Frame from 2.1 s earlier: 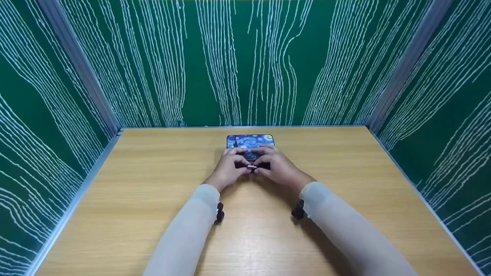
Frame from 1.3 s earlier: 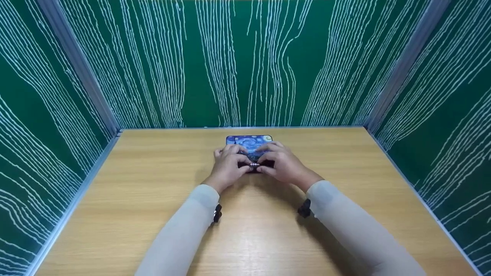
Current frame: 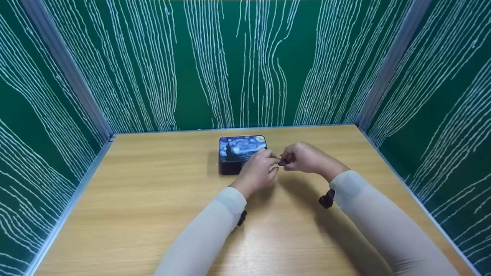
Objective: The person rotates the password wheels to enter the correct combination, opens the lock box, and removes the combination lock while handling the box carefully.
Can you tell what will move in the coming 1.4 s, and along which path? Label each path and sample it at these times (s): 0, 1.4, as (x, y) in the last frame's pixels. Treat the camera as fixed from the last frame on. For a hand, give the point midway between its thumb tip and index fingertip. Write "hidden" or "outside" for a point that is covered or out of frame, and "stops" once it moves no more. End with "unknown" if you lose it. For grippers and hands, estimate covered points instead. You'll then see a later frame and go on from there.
small metal combination padlock: (282, 162) (291, 172)
left hand: (290, 163) (301, 180)
right hand: (293, 165) (305, 173)

